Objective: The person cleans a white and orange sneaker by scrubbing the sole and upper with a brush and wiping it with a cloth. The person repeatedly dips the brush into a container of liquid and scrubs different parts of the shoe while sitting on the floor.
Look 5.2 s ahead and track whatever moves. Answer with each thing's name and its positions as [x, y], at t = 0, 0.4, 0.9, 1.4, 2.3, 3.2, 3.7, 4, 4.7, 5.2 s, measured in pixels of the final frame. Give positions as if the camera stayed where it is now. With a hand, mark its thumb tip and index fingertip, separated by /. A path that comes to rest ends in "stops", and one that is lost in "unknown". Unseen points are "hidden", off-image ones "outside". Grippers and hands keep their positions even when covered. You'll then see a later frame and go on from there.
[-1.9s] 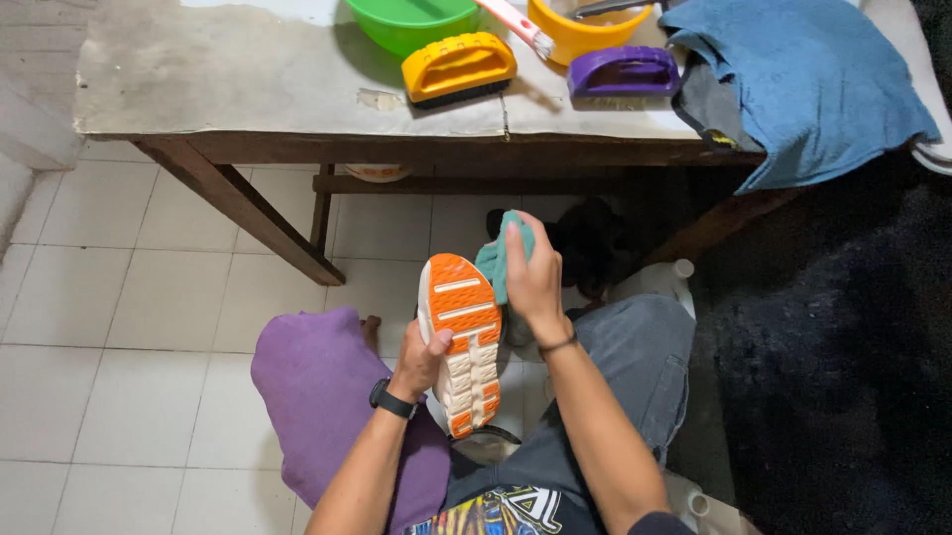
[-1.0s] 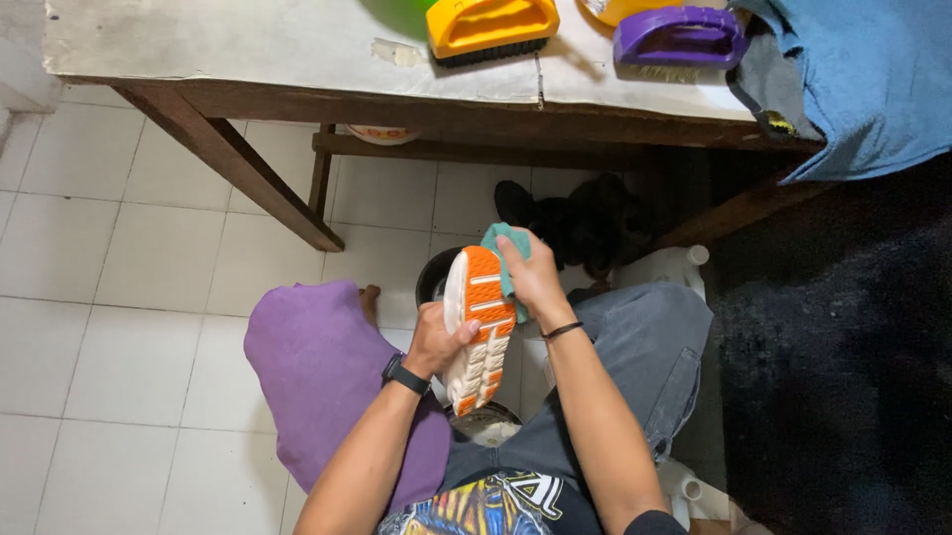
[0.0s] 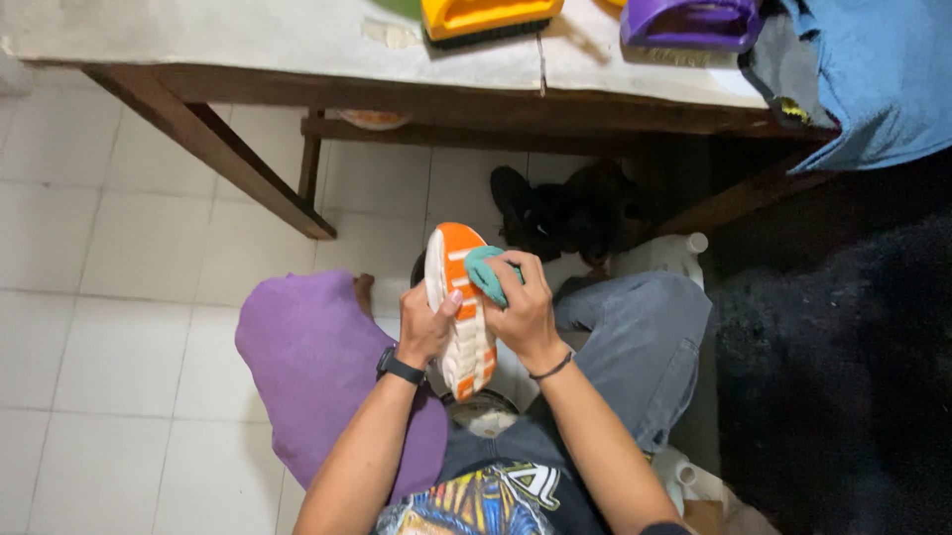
white sneaker with orange sole: [458, 309] [453, 295] [452, 296] [454, 294] [445, 290] [429, 282] [419, 281] [408, 282] [410, 280] [397, 281]
teal cloth: [486, 272] [529, 262] [520, 271] [484, 282] [471, 292] [472, 295] [449, 309] [469, 322] [461, 309] [465, 324]
left hand: [461, 288]/[453, 297] [441, 275]/[447, 282] [440, 275]/[446, 289] [457, 284]/[446, 295] [441, 264]/[443, 280] [412, 263]/[416, 281] [406, 275]/[416, 284] [390, 279]/[399, 261] [389, 286]/[395, 259] [376, 289]/[383, 264]
right hand: [483, 277]/[483, 263] [521, 262]/[529, 246] [532, 280]/[516, 267] [474, 290]/[467, 272] [455, 293]/[454, 288] [467, 310]/[450, 295] [445, 315]/[441, 302] [450, 314]/[456, 309] [442, 299]/[447, 304] [450, 319]/[451, 314]

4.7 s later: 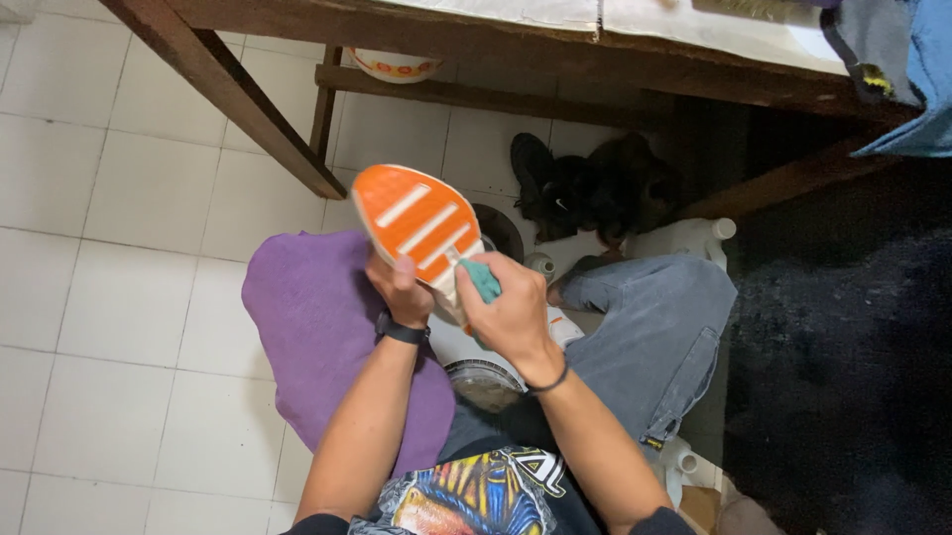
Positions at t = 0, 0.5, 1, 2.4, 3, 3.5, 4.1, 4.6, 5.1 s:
white sneaker with orange sole: [428, 244] [414, 244] [415, 240] [401, 234] [406, 233] [409, 230] [419, 232] [412, 234] [396, 226]
teal cloth: [480, 278] [483, 294] [471, 282] [496, 292] [492, 283] [526, 268] [499, 258] [510, 264] [512, 265]
left hand: [405, 248]/[413, 220] [391, 250]/[399, 225] [403, 252]/[404, 221] [365, 237]/[366, 203] [372, 229]/[373, 195] [372, 220]/[382, 196] [405, 236]/[395, 209] [392, 236]/[382, 205] [350, 233]/[350, 207]
right hand: [461, 266]/[466, 271] [467, 288]/[468, 283] [454, 273]/[452, 265] [472, 288]/[472, 277] [473, 278]/[477, 268] [522, 252]/[519, 239] [491, 256]/[502, 240] [527, 246]/[524, 239] [519, 241]/[507, 234]

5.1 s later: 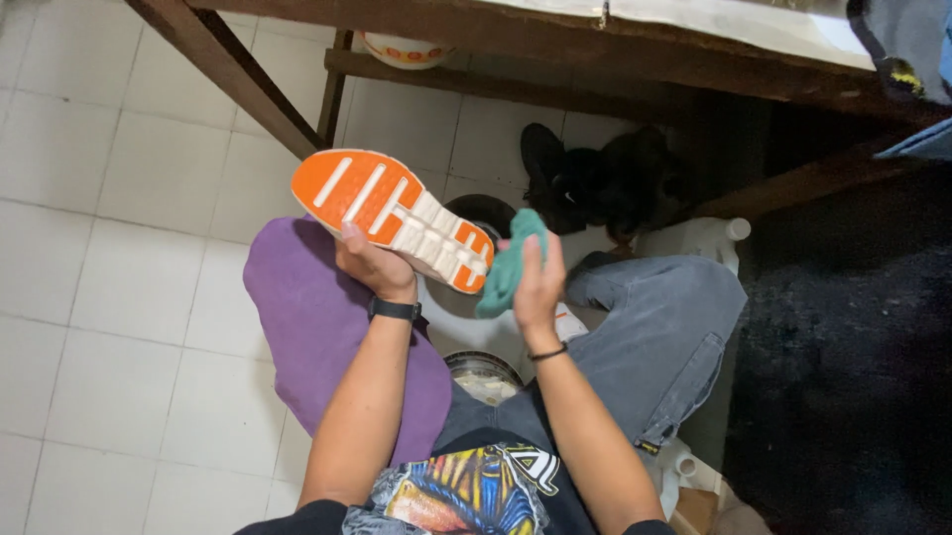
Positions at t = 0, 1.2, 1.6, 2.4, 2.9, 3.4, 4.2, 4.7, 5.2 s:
white sneaker with orange sole: [394, 218] [388, 218] [390, 218] [413, 223] [418, 225] [443, 240] [458, 247] [445, 246] [437, 241]
teal cloth: [512, 263] [521, 279] [472, 289] [475, 297] [482, 293] [473, 298] [524, 271] [525, 269] [512, 279]
left hand: [347, 224]/[349, 197] [340, 221]/[347, 197] [344, 217]/[357, 198] [379, 212]/[388, 198] [390, 215]/[403, 210] [424, 222]/[422, 244] [432, 224]/[443, 242] [400, 214]/[430, 225] [390, 214]/[421, 214]
right hand: [519, 239]/[508, 231] [528, 258]/[520, 262] [472, 288]/[461, 282] [459, 299]/[467, 294] [471, 290]/[471, 287] [455, 295]/[455, 287] [520, 249]/[522, 250] [522, 249]/[521, 247] [499, 274]/[504, 273]

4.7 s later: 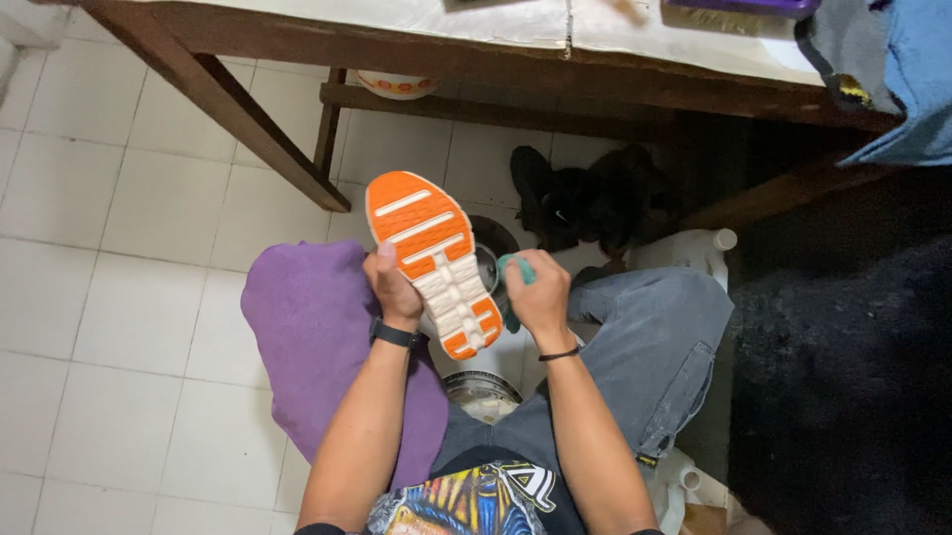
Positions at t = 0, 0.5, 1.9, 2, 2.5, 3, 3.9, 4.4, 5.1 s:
white sneaker with orange sole: [433, 263] [426, 258] [422, 257] [420, 256] [402, 248] [402, 247] [383, 241] [424, 263] [477, 294]
teal cloth: [515, 282] [501, 292] [476, 308] [487, 310] [470, 298] [476, 301] [504, 312] [502, 300] [541, 263]
left hand: [388, 235]/[418, 243] [379, 234]/[410, 233] [410, 266]/[405, 245] [405, 260]/[403, 240] [380, 248]/[379, 221] [370, 242]/[375, 213] [315, 241]/[340, 218] [378, 252]/[398, 230] [467, 289]/[463, 293]
right hand: [511, 263]/[510, 262] [488, 288]/[493, 287] [466, 292]/[460, 285] [480, 308]/[481, 311] [458, 295]/[455, 286] [463, 296]/[463, 289] [495, 308]/[503, 309] [503, 265]/[504, 283] [550, 250]/[548, 243]

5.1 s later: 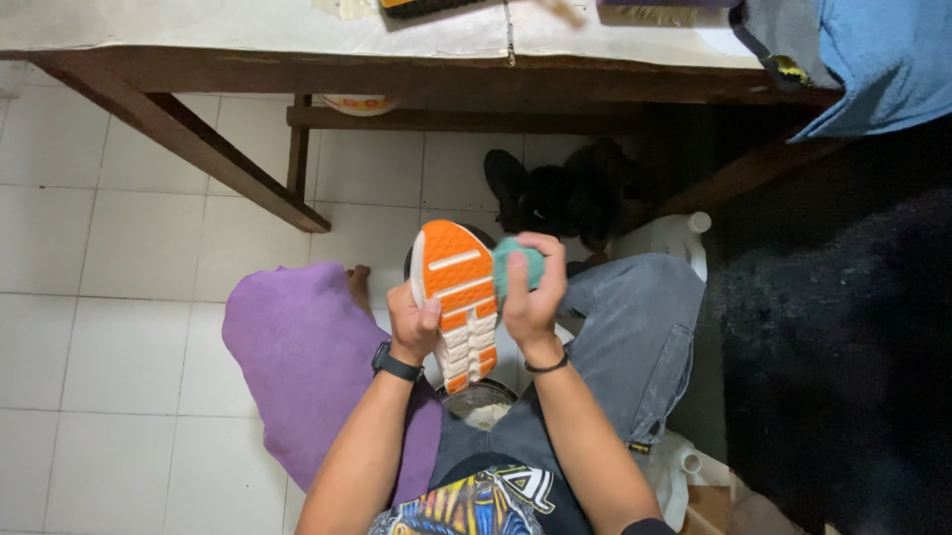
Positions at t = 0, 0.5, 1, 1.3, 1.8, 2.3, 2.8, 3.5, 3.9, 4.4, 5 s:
white sneaker with orange sole: [457, 302] [483, 303] [502, 313] [495, 287] [524, 212] [498, 207] [484, 203] [470, 211] [448, 233] [366, 337] [377, 342]
teal cloth: [516, 265] [505, 272] [594, 237] [600, 206] outside outside stops
small black brush: hidden hidden hidden hidden outside outside outside outside outside [486, 262] [456, 285]
left hand: [445, 298]/[443, 302] [507, 332]/[475, 316] [443, 322]/[423, 239] [454, 340]/[466, 288] [442, 260]/[494, 217] [433, 281]/[424, 217] [422, 259]/[411, 219] [425, 278]/[400, 237] [398, 273]/[383, 263] [330, 361]/[313, 362] [358, 364]/[333, 378]
right hand: [521, 251]/[519, 245] [490, 255]/[487, 235] [634, 216]/[584, 247] [648, 193]/[599, 204] outside outside outside outside outside [503, 247]/[504, 253] [438, 262]/[467, 278]

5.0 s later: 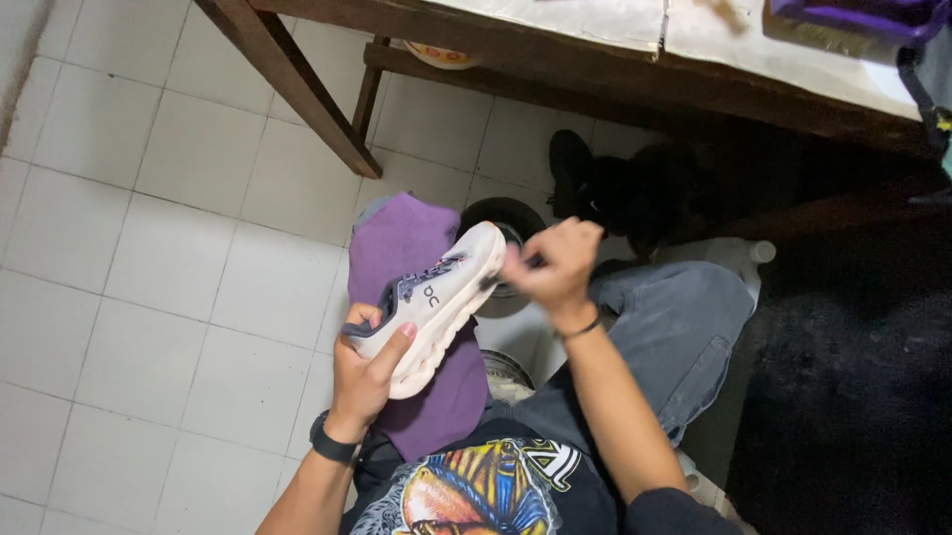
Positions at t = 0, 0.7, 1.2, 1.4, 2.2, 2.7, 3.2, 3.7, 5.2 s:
white sneaker with orange sole: [431, 308] [425, 310] [416, 308] [418, 307] [439, 307] [441, 301] [448, 296] [450, 297] [450, 286]
small black brush: [518, 269] [537, 232] [533, 228] [538, 226] [509, 279] [501, 286] [500, 293] [496, 305] [473, 366]
left hand: [412, 325]/[384, 332] [395, 326]/[369, 330] [385, 326]/[362, 331] [388, 324]/[364, 331] [418, 324]/[400, 353] [422, 316]/[404, 347] [430, 313]/[405, 344] [434, 317]/[406, 349] [439, 306]/[415, 343]
right hand: [506, 244]/[531, 265] [526, 216]/[540, 232] [518, 208]/[537, 228] [524, 208]/[544, 226] [490, 259]/[520, 277] [485, 265]/[517, 280] [485, 271]/[514, 285] [478, 287]/[506, 299] [464, 349]/[497, 362]

